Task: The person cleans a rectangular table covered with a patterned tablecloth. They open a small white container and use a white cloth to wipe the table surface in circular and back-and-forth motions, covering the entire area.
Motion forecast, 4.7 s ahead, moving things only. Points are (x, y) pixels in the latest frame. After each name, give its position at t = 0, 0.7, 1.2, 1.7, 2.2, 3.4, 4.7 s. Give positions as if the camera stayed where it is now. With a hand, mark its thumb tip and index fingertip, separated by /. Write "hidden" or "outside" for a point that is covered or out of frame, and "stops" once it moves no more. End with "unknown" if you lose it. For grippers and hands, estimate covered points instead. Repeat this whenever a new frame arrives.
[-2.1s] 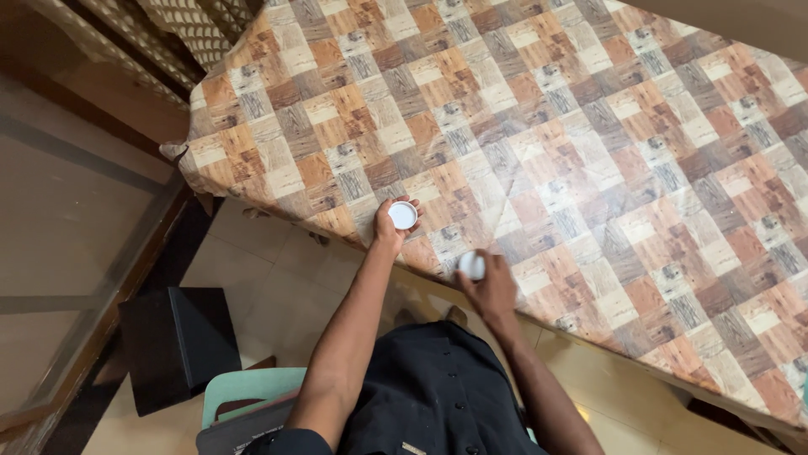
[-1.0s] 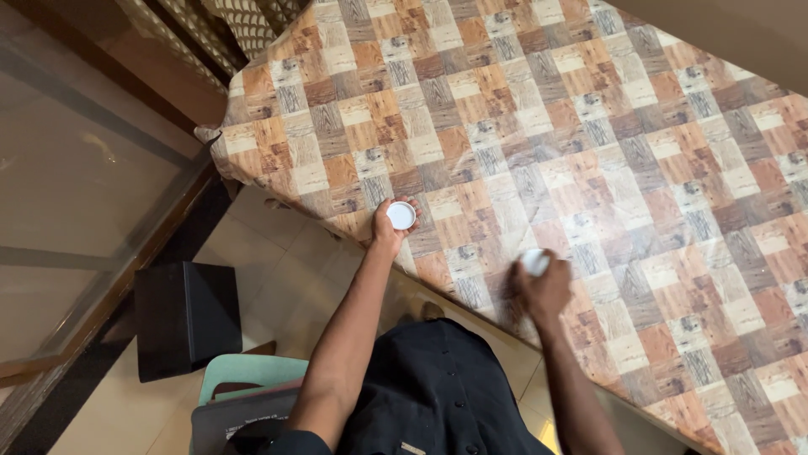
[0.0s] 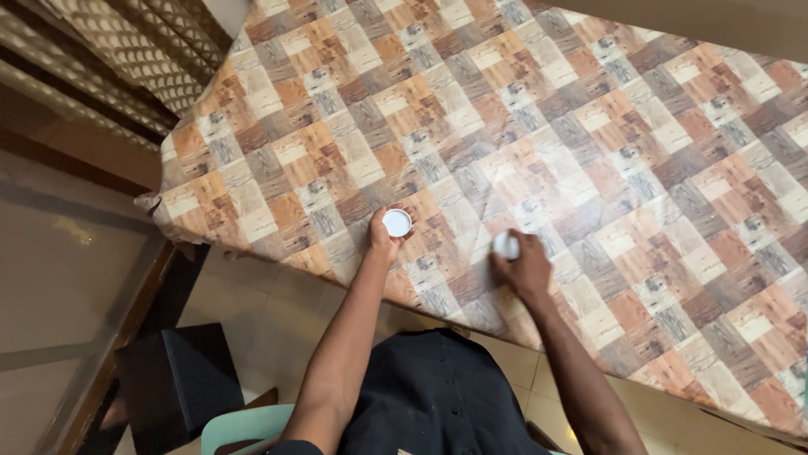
round white lid: (396, 222) (439, 213) (453, 212) (476, 215) (506, 228) (526, 228) (540, 197)
small white container: (506, 245) (536, 248) (588, 252) (644, 277) (673, 262) (800, 271) (656, 181)
left hand: (381, 208)/(401, 205) (424, 196)/(443, 195) (442, 194)/(460, 195) (466, 197)/(484, 199) (495, 209)/(514, 212) (515, 212)/(532, 212) (528, 180)/(545, 181)
right hand: (494, 252)/(514, 232) (529, 257)/(540, 235) (576, 261)/(597, 249) (624, 281)/(649, 272) (658, 266)/(684, 256) (774, 265)/(804, 265) (643, 194)/(658, 170)

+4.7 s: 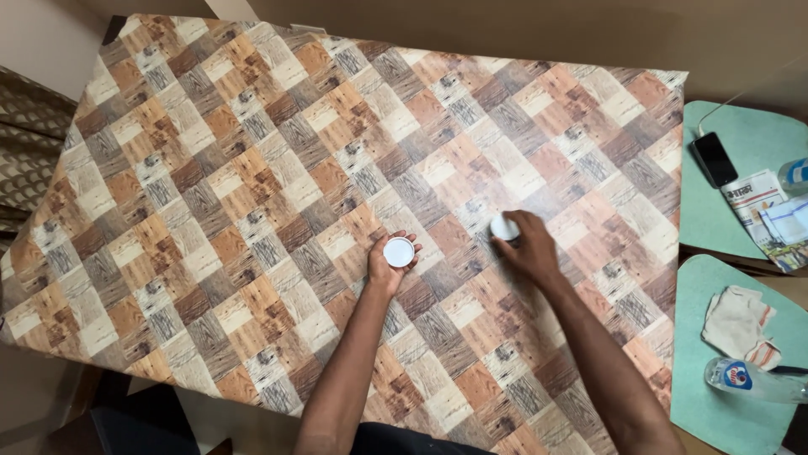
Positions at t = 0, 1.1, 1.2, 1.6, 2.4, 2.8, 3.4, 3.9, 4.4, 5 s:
round white lid: (399, 252) (397, 245) (398, 241) (393, 243) (333, 279) (305, 295) (238, 308) (230, 317) (207, 330) (193, 346)
small white container: (504, 226) (669, 176) (654, 173) (473, 228) (399, 277) (455, 234) (411, 266) (263, 383) (337, 352) (364, 299)
left hand: (383, 236)/(404, 233) (382, 228)/(401, 225) (383, 225)/(401, 223) (376, 227)/(396, 224) (314, 268)/(332, 259) (284, 286)/(302, 275) (217, 300)/(234, 290) (210, 309)/(225, 298) (186, 324)/(202, 313) (171, 341)/(186, 328)
right hand: (493, 242)/(504, 214) (643, 177)/(676, 173) (634, 176)/(668, 168) (470, 239)/(475, 212) (397, 291)/(399, 260) (441, 241)/(461, 221) (394, 276)/(416, 258) (259, 396)/(258, 366) (324, 363)/(342, 338) (348, 311)/(364, 289)

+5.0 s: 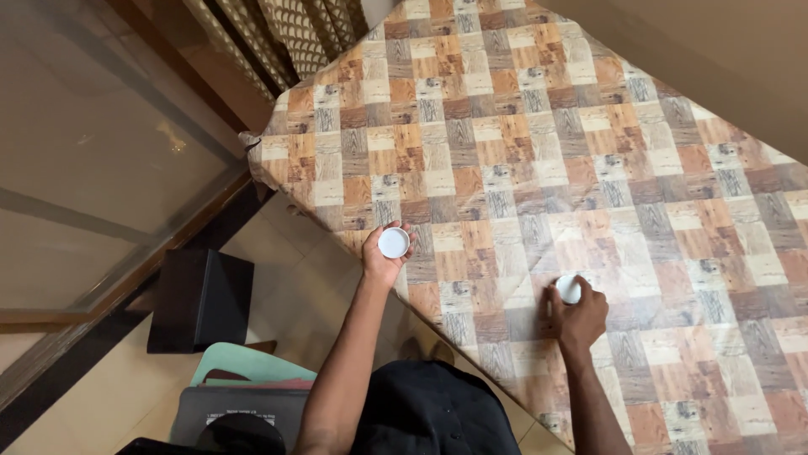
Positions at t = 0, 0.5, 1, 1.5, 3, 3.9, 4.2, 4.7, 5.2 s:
round white lid: (393, 243) (384, 246) (370, 230) (348, 207) (337, 186) (340, 167) (344, 162) (336, 148) (335, 144)
small white container: (569, 288) (434, 300) (456, 287) (498, 267) (490, 233) (494, 218) (421, 214) (454, 204) (337, 199)
left hand: (379, 228)/(395, 225) (368, 231)/(385, 227) (355, 216)/(372, 213) (336, 192)/(352, 191) (324, 170)/(341, 169) (328, 152)/(345, 151) (333, 145)/(349, 145) (326, 132)/(342, 132) (326, 127)/(342, 127)
right hand: (547, 290)/(572, 280) (427, 313)/(437, 284) (443, 298)/(464, 276) (476, 269)/(507, 261) (468, 231)/(494, 232) (475, 216)/(497, 217) (405, 217)/(434, 209) (436, 203)/(465, 202) (327, 210)/(345, 186)

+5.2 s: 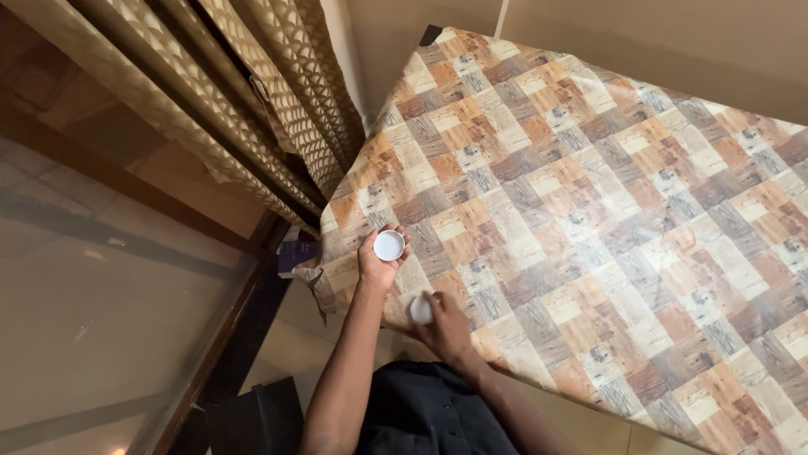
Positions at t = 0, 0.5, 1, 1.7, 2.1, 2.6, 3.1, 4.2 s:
round white lid: (389, 245) (384, 245) (379, 240) (368, 235) (353, 234) (335, 235) (324, 226) (311, 212)
small white container: (422, 310) (529, 262) (420, 294) (415, 285) (468, 241) (485, 212) (376, 283) (364, 256)
left hand: (374, 231)/(390, 226) (369, 230)/(385, 226) (364, 226)/(381, 222) (353, 221)/(370, 217) (336, 221)/(354, 216) (318, 222)/(335, 215) (306, 213)/(323, 206) (295, 200)/(311, 194)
right hand: (415, 324)/(426, 294) (513, 264)/(540, 253) (410, 313)/(427, 281) (404, 295)/(421, 271) (455, 242)/(477, 230) (469, 219)/(495, 207) (371, 299)/(374, 268) (356, 267)/(358, 248)

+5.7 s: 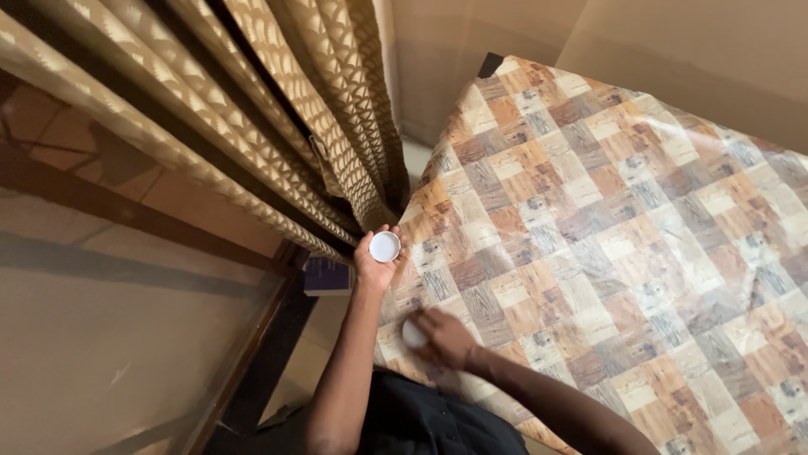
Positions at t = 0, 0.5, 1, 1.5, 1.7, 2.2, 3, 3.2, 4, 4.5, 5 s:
round white lid: (385, 246) (390, 247) (377, 242) (388, 233) (393, 231) (393, 225) (381, 225) (380, 227) (362, 231) (345, 251) (311, 285)
small white container: (414, 332) (522, 258) (505, 215) (495, 211) (589, 207) (434, 217) (549, 148) (434, 161) (397, 259) (382, 286) (415, 224)
left hand: (370, 232)/(385, 227) (376, 232)/(391, 228) (362, 228)/(377, 224) (375, 218)/(391, 215) (381, 217)/(395, 214) (380, 210)/(396, 207) (367, 213)/(382, 209) (366, 214)/(380, 210) (345, 219)/(360, 212) (327, 240)/(343, 232) (291, 276)/(307, 265)
right hand: (412, 349)/(408, 315) (506, 265)/(531, 249) (490, 220)/(516, 206) (480, 218)/(503, 202) (571, 206)/(601, 202) (430, 226)/(437, 198) (531, 151)/(554, 143) (429, 174)/(433, 152) (397, 272)/(392, 246) (375, 298)/(378, 276) (407, 240)/(413, 214)

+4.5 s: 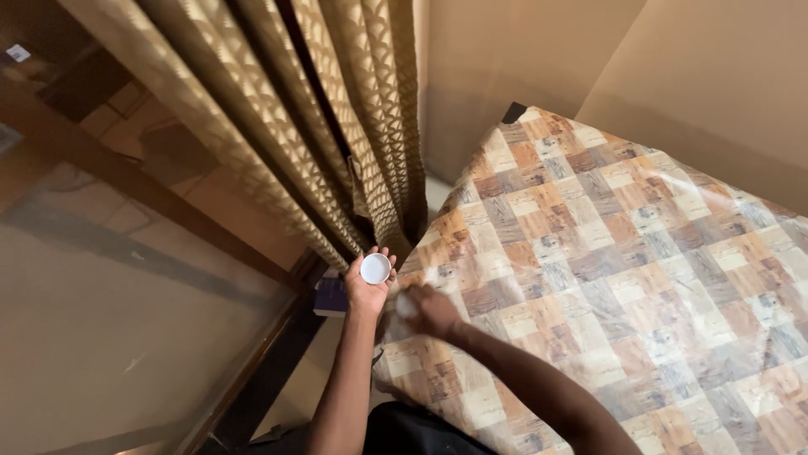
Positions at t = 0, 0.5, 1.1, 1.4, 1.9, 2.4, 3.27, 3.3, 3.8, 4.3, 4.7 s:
round white lid: (375, 268) (338, 296) (370, 290) (405, 286) (457, 305) (515, 339) (569, 373) (569, 372) (569, 374) (598, 397) (623, 422)
small white container: (407, 305) (442, 251) (432, 334) (456, 345) (565, 380) outside outside outside outside outside outside
left hand: (359, 255)/(375, 250) (322, 285)/(338, 276) (355, 276)/(371, 271) (391, 270)/(408, 267) (448, 287)/(464, 287) (510, 318)/(526, 321) (571, 350)/(588, 360) (571, 350)/(588, 360) (573, 352)/(589, 364) (599, 374)/(618, 385) (625, 398)/(643, 409)
right hand: (399, 316)/(404, 294) (433, 266)/(441, 241) (423, 342)/(432, 319) (449, 352)/(461, 333) (553, 381)/(572, 366) outside outside outside outside outside outside

